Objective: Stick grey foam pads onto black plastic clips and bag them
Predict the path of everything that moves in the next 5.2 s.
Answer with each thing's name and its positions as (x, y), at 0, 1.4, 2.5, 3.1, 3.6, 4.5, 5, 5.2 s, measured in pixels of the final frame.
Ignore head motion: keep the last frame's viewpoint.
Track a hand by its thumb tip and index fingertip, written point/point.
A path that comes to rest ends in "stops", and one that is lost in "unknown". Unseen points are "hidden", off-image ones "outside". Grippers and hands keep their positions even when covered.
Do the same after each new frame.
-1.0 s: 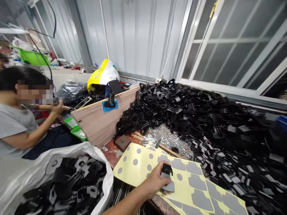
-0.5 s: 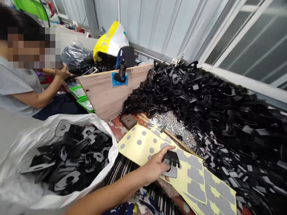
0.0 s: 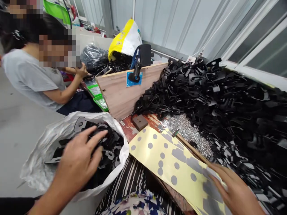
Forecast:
black plastic clip: hidden hidden (198, 164) (170, 147) (179, 157) (181, 160) (181, 159) (178, 160)
grey foam pad: (179, 155) (179, 155) hidden (182, 155) (187, 169) (181, 166) stops
left hand: (103, 144)/(107, 132) (151, 153)/(157, 146) (196, 166)/(191, 146) (176, 149)/(170, 137) (179, 148)/(181, 147) (179, 148)/(184, 150) (187, 164)/(183, 150) (181, 163)/(179, 151)

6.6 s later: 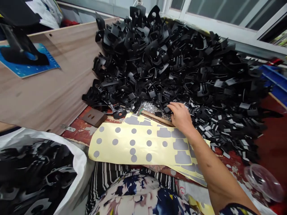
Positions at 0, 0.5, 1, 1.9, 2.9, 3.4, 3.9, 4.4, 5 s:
black plastic clip: (168, 109) (159, 138) (152, 134) (154, 139) (152, 139) hidden hidden hidden hidden
black plastic clip: hidden hidden hidden hidden hidden hidden (180, 123) (188, 142) (190, 141)
grey foam pad: (164, 133) (164, 133) (165, 132) (156, 145) (153, 148) hidden hidden hidden hidden
grey foam pad: (183, 158) (183, 158) (183, 158) (183, 158) (183, 158) (183, 158) (183, 158) (187, 162) (205, 171)
right hand: (173, 113)/(166, 108) (165, 137)/(160, 132) (174, 139)/(169, 135) (164, 140)/(166, 139) (161, 143)/(161, 140) (178, 128)/(179, 123) (178, 124)/(177, 120) (198, 163)/(193, 162) (211, 171)/(215, 169)

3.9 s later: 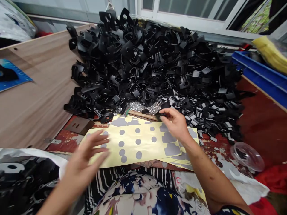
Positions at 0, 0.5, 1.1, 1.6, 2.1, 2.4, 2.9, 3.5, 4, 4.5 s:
black plastic clip: (161, 116) (172, 132) (174, 131) (169, 138) (167, 137) (168, 137) (163, 138) (157, 136) hidden hidden
grey foam pad: (172, 150) (172, 151) (183, 156) (169, 144) (167, 143) (167, 146) (165, 147) (156, 145) hidden hidden
left hand: (111, 150)/(104, 131) (177, 134)/(173, 121) (181, 132)/(175, 123) (168, 129)/(171, 127) (166, 129)/(169, 128) (174, 141)/(168, 129) (171, 141)/(164, 132) (158, 138)/(158, 134) unknown
right hand: (160, 117)/(158, 114) (185, 151)/(180, 150) (194, 155)/(196, 152) (178, 140)/(180, 139) (176, 140)/(177, 140) (175, 142)/(176, 141) (173, 143)/(177, 133) (165, 141)/(161, 140) (148, 147)/(144, 147) (127, 105)/(125, 106)

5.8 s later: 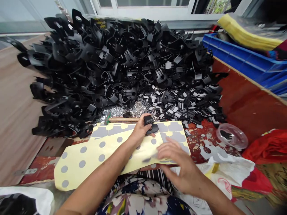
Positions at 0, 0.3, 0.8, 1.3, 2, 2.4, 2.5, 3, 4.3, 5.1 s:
black plastic clip: (150, 125) (147, 135) (142, 138) (143, 137) (140, 139) (131, 148) (111, 156) hidden hidden hidden
black plastic clip: hidden hidden hidden hidden hidden hidden hidden (126, 103) (151, 152) (120, 142)
grey foam pad: (152, 158) (152, 142) (146, 143) (146, 142) (144, 147) (136, 157) (116, 160) hidden hidden hidden
grey foam pad: (149, 131) (149, 131) (149, 131) (149, 131) (149, 131) (149, 131) (149, 131) (149, 131) (149, 134) (125, 148)
left hand: (155, 125)/(150, 116) (142, 125)/(149, 124) (137, 129)/(144, 126) (138, 129)/(144, 126) (146, 139)/(141, 132) (126, 160)/(128, 137) (104, 168)/(109, 145) (40, 199)/(46, 176) (152, 151)/(159, 146) (113, 135)/(122, 129)
right hand: (164, 164)/(158, 163) (160, 137)/(160, 133) (154, 138)/(154, 134) (154, 138)/(154, 134) (147, 143)/(145, 131) (137, 144)/(136, 139) (134, 141)/(130, 141) (128, 104)/(130, 101) (155, 136)/(149, 134) (135, 141)/(137, 137)

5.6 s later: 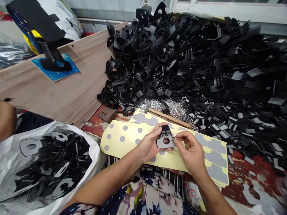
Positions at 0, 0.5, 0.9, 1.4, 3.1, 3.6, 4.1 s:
black plastic clip: (165, 136) (163, 137) (162, 138) (21, 160) hidden hidden hidden
grey foam pad: (165, 142) (164, 146) (164, 148) hidden hidden hidden hidden
yellow backing sheet with grey dots: (147, 145) (147, 145) (147, 145) (149, 144) outside outside outside
left hand: (163, 127)/(167, 125) (170, 139)/(164, 129) (170, 140)/(164, 131) (36, 164)/(31, 141) (187, 211)/(186, 210) outside (167, 154)/(165, 149)
right hand: (175, 139)/(177, 138) (171, 142)/(173, 135) (169, 143)/(177, 131) (149, 165)/(142, 152) (214, 181)/(213, 183) outside/(223, 213) (229, 114)/(232, 112)

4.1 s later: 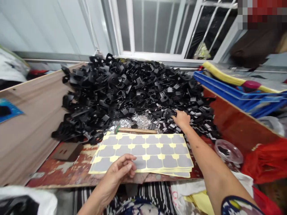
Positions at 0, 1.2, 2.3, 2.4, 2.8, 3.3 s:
black plastic clip: (172, 114) (130, 147) (129, 155) (128, 155) (129, 155) (133, 155)
grey foam pad: (139, 163) (144, 170) (139, 160) (139, 160) (138, 164) (140, 164)
left hand: (133, 162)/(134, 159) (132, 147)/(130, 137) (125, 148)/(131, 145) (126, 150)/(131, 145) (134, 155)/(129, 148) (131, 157)/(130, 147)
right hand: (175, 113)/(177, 111) (147, 166)/(148, 161) (140, 155)/(140, 153) (139, 155)/(139, 154) (137, 161)/(132, 151) (142, 159)/(140, 156)

